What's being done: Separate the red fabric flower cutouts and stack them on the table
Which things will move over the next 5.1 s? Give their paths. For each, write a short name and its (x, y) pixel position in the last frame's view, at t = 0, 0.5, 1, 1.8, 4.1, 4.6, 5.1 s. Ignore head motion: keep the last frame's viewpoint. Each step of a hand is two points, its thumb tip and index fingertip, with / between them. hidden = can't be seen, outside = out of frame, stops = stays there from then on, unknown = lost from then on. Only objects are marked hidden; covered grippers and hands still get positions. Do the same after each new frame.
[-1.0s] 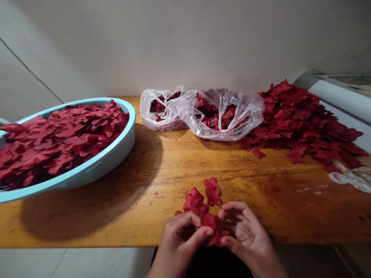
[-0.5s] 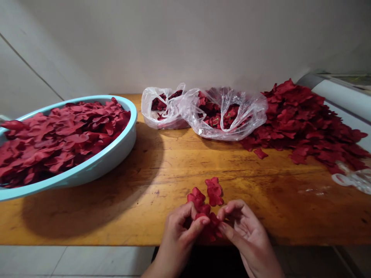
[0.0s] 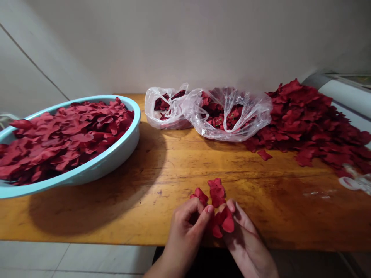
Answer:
red fabric flower cutout: (223, 221) (216, 216) (230, 210) (224, 215) hidden hidden hidden
left hand: (210, 206)/(203, 228) (209, 205)/(208, 221) (206, 219)/(202, 197) (192, 208)/(175, 213) unknown
right hand: (225, 218)/(229, 210) (217, 225)/(220, 206) (231, 209)/(233, 211) (223, 213)/(229, 216) unknown

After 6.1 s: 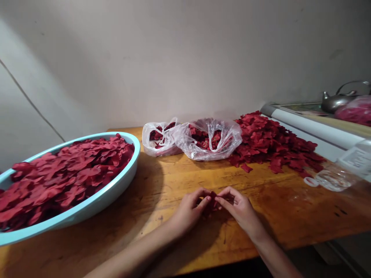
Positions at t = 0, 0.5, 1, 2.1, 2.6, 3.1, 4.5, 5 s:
stack of red fabric flower cutouts: (211, 201) (207, 205) (215, 199) (208, 201) (210, 199) (205, 197) (200, 194) (203, 195)
left hand: (212, 198)/(215, 203) (208, 200)/(209, 211) (213, 196)/(211, 205) (211, 195)/(207, 203) (212, 194)/(213, 204) (210, 194)/(209, 204) (207, 190)/(206, 195) (201, 194)/(205, 201)

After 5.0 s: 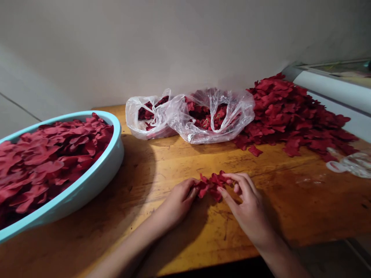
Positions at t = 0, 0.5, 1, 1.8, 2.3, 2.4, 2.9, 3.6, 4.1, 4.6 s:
stack of red fabric flower cutouts: (201, 188) (206, 195) (206, 192) (205, 189) (208, 196) (209, 195) (204, 188) (202, 192) hidden hidden
left hand: (199, 187)/(203, 193) (211, 191)/(208, 206) (200, 190)/(210, 192) (206, 187)/(207, 191) (209, 192)/(209, 205) (208, 190)/(209, 201) (200, 185)/(210, 179) (207, 191)/(202, 168) (264, 174)/(265, 172) (290, 186)/(292, 188)
right hand: (223, 188)/(224, 178) (217, 195)/(218, 197) (222, 191)/(218, 188) (225, 185)/(225, 174) (216, 193)/(220, 200) (220, 190)/(220, 196) (214, 191)/(214, 188) (229, 181)/(233, 178) (220, 257)/(217, 272) (215, 274)/outside

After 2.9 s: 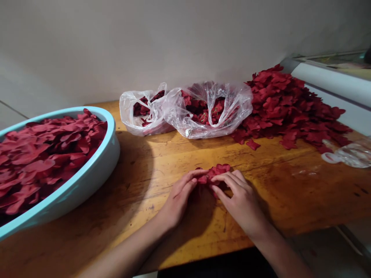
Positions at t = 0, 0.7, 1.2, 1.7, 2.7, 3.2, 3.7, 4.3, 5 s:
stack of red fabric flower cutouts: (203, 182) (201, 186) hidden hidden (218, 182) (217, 189) (206, 187) (206, 187) (198, 184)
left hand: (199, 179)/(208, 174) (206, 186)/(200, 163) (262, 166)/(264, 165) (287, 178)/(288, 179) (224, 177)/(223, 175) (217, 187)/(217, 194) (211, 184)/(209, 193) (210, 183)/(207, 193) (205, 178)/(204, 185)
right hand: (213, 185)/(212, 182) (227, 175)/(231, 171) (220, 249)/(217, 263) (215, 265)/(226, 273) (261, 216)/(270, 235) (224, 191)/(223, 186) (222, 182)/(223, 178) (214, 188)/(217, 186) (224, 178)/(228, 175)

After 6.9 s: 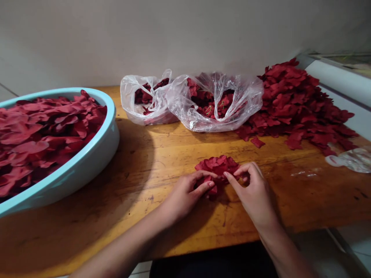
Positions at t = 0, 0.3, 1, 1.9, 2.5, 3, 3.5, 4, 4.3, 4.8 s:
left hand: (214, 181)/(218, 181) (209, 174)/(202, 190) (212, 176)/(205, 188) (209, 172)/(200, 185) (211, 176)/(204, 188) (210, 175)/(207, 187) (209, 172)/(208, 183) (212, 176)/(214, 181) (210, 174)/(209, 186) (213, 178)/(208, 190)
right hand: (227, 173)/(235, 178) (224, 177)/(224, 176) (215, 184)/(218, 183) (213, 183)/(212, 180) (212, 189)/(211, 190) (212, 185)/(215, 187) (224, 175)/(231, 172) (226, 174)/(229, 176) (227, 172)/(232, 173) (215, 182)/(217, 183)

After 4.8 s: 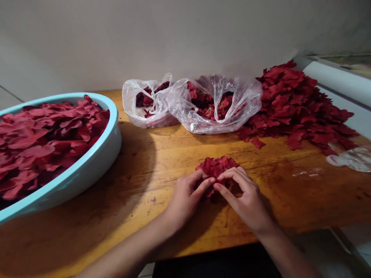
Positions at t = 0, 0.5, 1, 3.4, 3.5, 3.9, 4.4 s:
stack of red fabric flower cutouts: (210, 187) (207, 183) (206, 184) (204, 191) (203, 192) (207, 192) (214, 188)
left hand: (214, 179)/(210, 191) (209, 173)/(208, 184) (209, 171)/(204, 187) (211, 177)/(206, 189) (212, 178)/(204, 191) (213, 180)/(208, 188) (219, 185)/(221, 187)
right hand: (216, 183)/(219, 184) (226, 175)/(229, 175) (225, 174)/(226, 176) unknown

